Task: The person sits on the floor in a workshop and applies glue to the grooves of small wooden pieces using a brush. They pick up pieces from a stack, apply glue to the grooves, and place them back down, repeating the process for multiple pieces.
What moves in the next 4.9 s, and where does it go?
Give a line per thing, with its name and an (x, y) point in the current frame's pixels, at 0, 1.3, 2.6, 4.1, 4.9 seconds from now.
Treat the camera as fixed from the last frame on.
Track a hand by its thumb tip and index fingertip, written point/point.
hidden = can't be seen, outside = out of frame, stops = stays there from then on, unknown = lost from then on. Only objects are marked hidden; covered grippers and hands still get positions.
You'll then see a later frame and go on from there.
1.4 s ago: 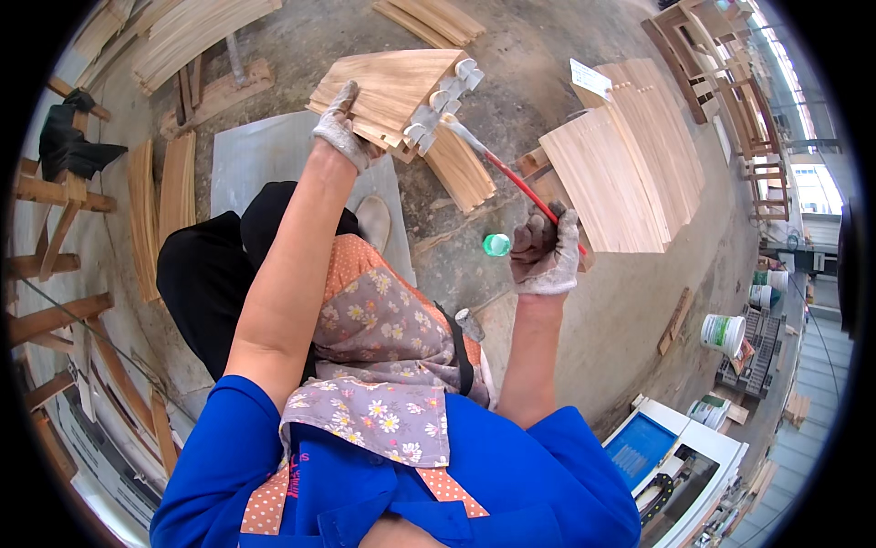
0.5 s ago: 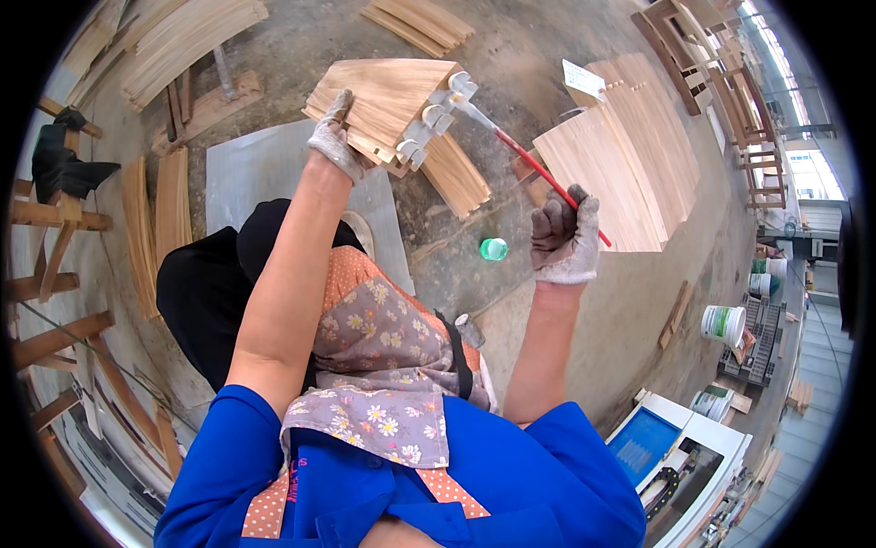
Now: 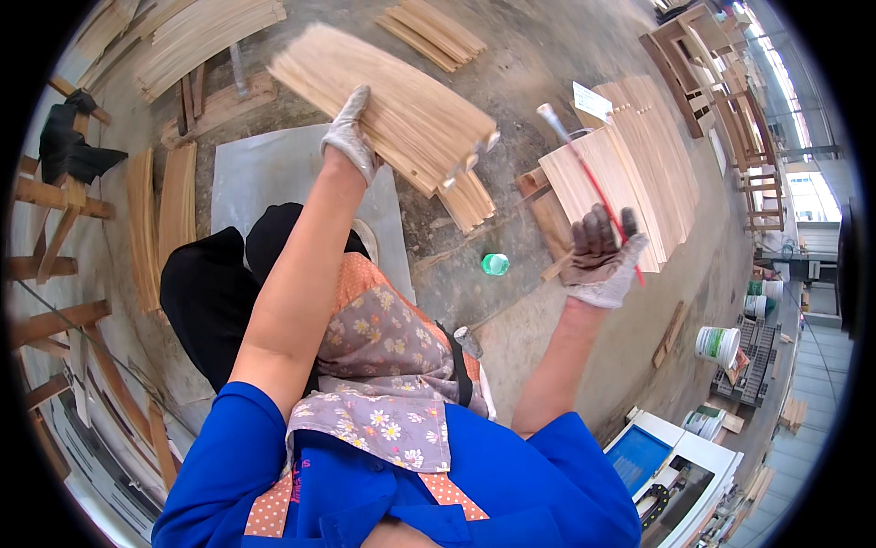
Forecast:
bundle of short grooved wooden boards: (386, 107) (441, 140) (399, 115) (399, 129) (401, 123)
red-handled glue brush: (591, 181) (515, 147) (548, 229) (533, 269) (528, 221)
left hand: (364, 86)/(372, 93) (429, 112)/(431, 117) (362, 96)/(377, 96) (370, 109)/(381, 113) (370, 106)/(381, 108)
right hand: (640, 236)/(619, 213) (479, 127)/(475, 142) (581, 264)/(574, 250) (552, 299)/(548, 291) (561, 269)/(559, 245)

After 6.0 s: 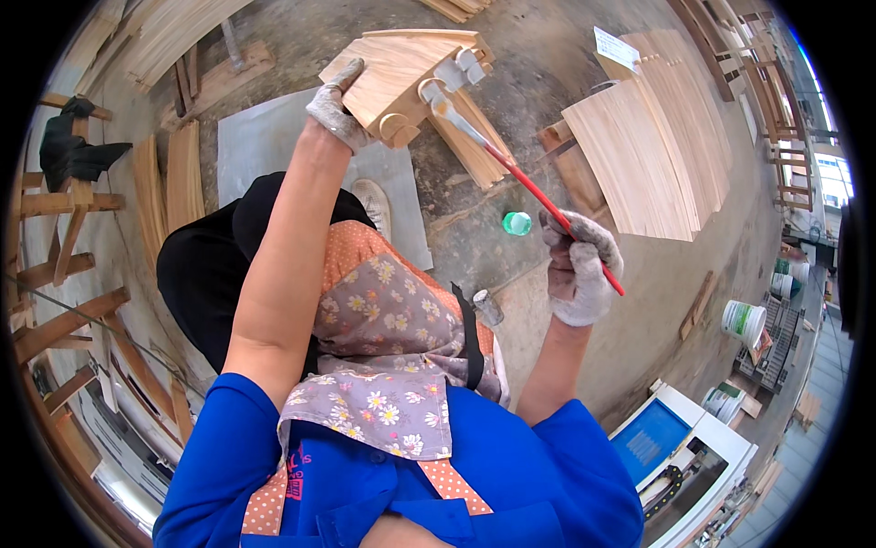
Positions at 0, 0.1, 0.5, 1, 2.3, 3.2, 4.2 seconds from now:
bundle of short grooved wooden boards: (401, 75) (395, 74) (395, 75) (398, 74) (386, 67) (401, 72) (395, 74)
red-handled glue brush: (534, 190) (537, 192) (537, 180) (506, 185) (541, 247) (555, 218) (525, 178)
right hand: (579, 250)/(573, 222) (582, 253)/(576, 228) (581, 249)/(577, 220) (558, 244)/(553, 219) (551, 243)/(545, 243) (584, 253)/(575, 245) (567, 229)/(564, 205)

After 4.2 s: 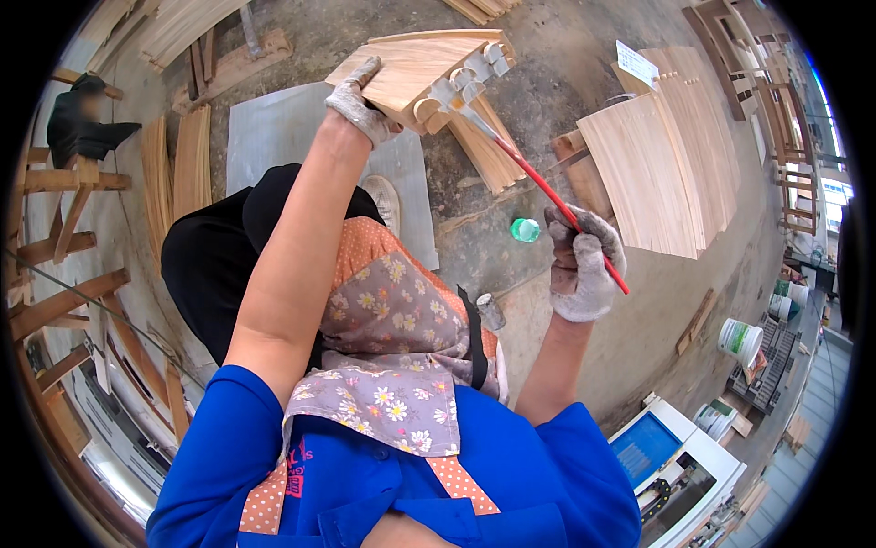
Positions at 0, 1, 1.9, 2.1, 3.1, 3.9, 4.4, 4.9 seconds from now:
red-handled glue brush: (545, 188) (576, 188) (575, 186) (586, 196) (533, 187) (541, 177) (548, 182) (555, 181)
right hand: (582, 241)/(581, 217) (603, 234)/(605, 210) (615, 242)/(613, 214) (621, 252)/(618, 224) (585, 250)/(580, 226) (605, 211)/(590, 197) (605, 209)/(591, 195) (603, 217)/(587, 201)

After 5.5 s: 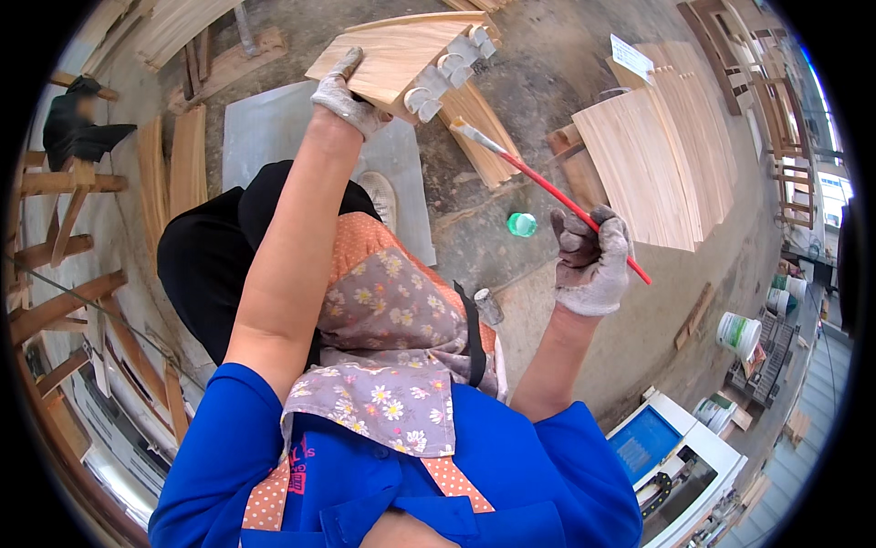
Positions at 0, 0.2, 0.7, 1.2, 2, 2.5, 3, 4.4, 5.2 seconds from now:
bundle of short grooved wooden boards: (400, 59) (402, 61) (403, 58) (399, 59) (403, 62) (400, 63) (398, 63) (400, 65) (348, 59)
red-handled glue brush: (556, 193) (542, 180) (552, 200) (564, 180) (574, 144) (587, 158) (585, 162) (576, 180) (551, 250)
left hand: (357, 47)/(374, 53) (362, 48)/(377, 55) (361, 47)/(373, 57) (358, 47)/(371, 56) (358, 46)/(380, 50) (358, 44)/(377, 48) (359, 44)/(373, 47) (359, 45)/(378, 48) (326, 42)/(331, 52)
right hand: (609, 223)/(597, 210) (608, 222)/(596, 206) (609, 225)/(596, 212) (610, 210)/(597, 198) (632, 188)/(617, 172) (642, 198)/(628, 182) (639, 202)/(627, 185) (634, 208)/(621, 196) (564, 244)/(556, 249)

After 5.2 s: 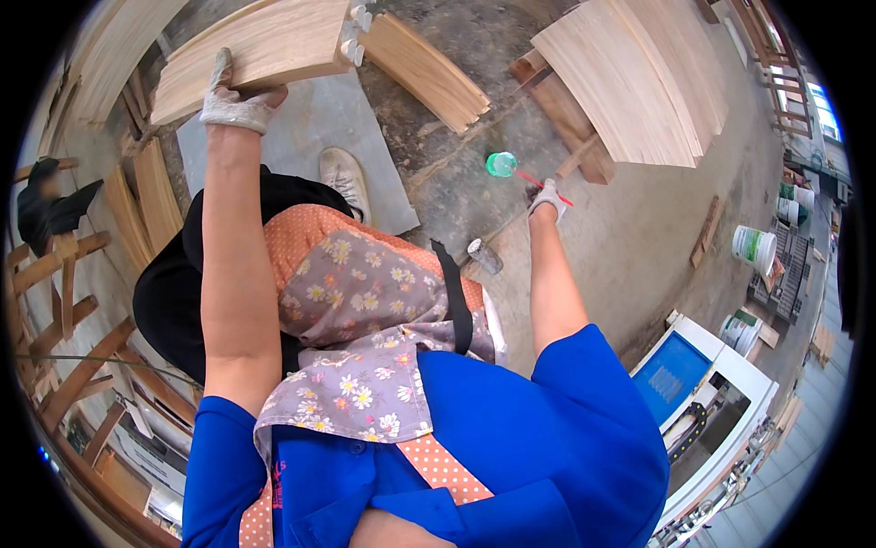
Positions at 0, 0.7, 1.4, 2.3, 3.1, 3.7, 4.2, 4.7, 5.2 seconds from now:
bundle of short grooved wooden boards: (257, 52) (205, 79) (302, 130) (289, 112) (279, 99) stops
bundle of long grooved wooden boards: (125, 219) (125, 219) (125, 219) (125, 219) (125, 219) (94, 248) (82, 259) hidden (461, 24)
left hand: (225, 47)/(238, 52) (215, 81)/(204, 74) (87, 197)/(94, 172) (130, 211)/(130, 197) (198, 258)/(165, 265) (168, 267)/(138, 274) (154, 267)/(154, 272) (101, 281)/(92, 243) (412, 202)/(305, 56)
right hand: (550, 177)/(543, 184) outside (293, 104)/(305, 96) (288, 85)/(293, 77) unknown

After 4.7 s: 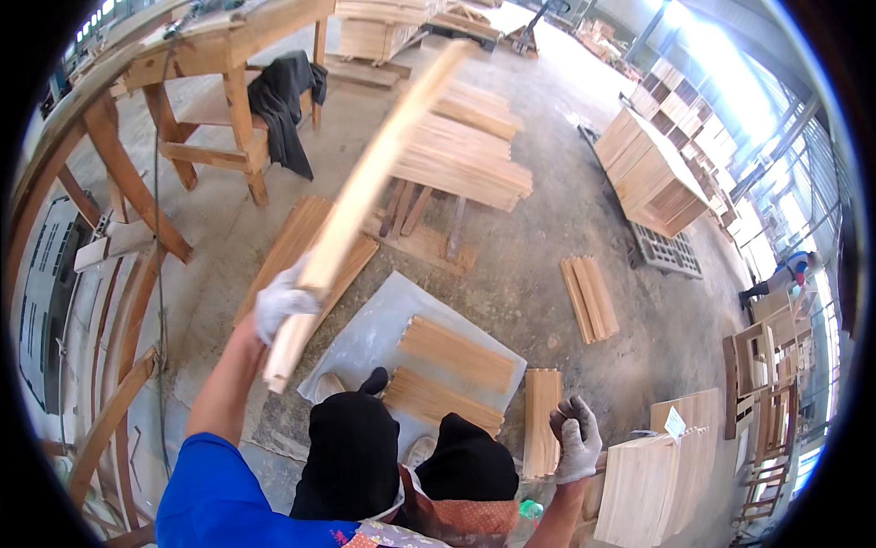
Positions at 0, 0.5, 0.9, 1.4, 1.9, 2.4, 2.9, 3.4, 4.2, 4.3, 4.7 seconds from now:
red-handled glue brush: (532, 537) (532, 537) (532, 537) (532, 537) (532, 537) (532, 538) (522, 541) outside outside outside outside
bundle of long grooved wooden boards: (359, 199) (628, 469) (609, 497) (616, 496) (605, 507) (601, 507) (607, 507) (612, 511) stops
left hand: (319, 313)/(325, 260) (568, 521)/(593, 443) (607, 500)/(591, 503) (623, 489)/(610, 495) (638, 488)/(626, 500) (637, 487)/(624, 495) (640, 489)/(629, 502) (638, 496)/(628, 502) stops
right hand: (565, 422)/(574, 403) (601, 485)/(615, 467) (618, 499)/(616, 489) (594, 537)/(591, 528) (519, 535)/(506, 535) (532, 523)/(528, 524) (527, 537)/(524, 533) outside outside outside outside

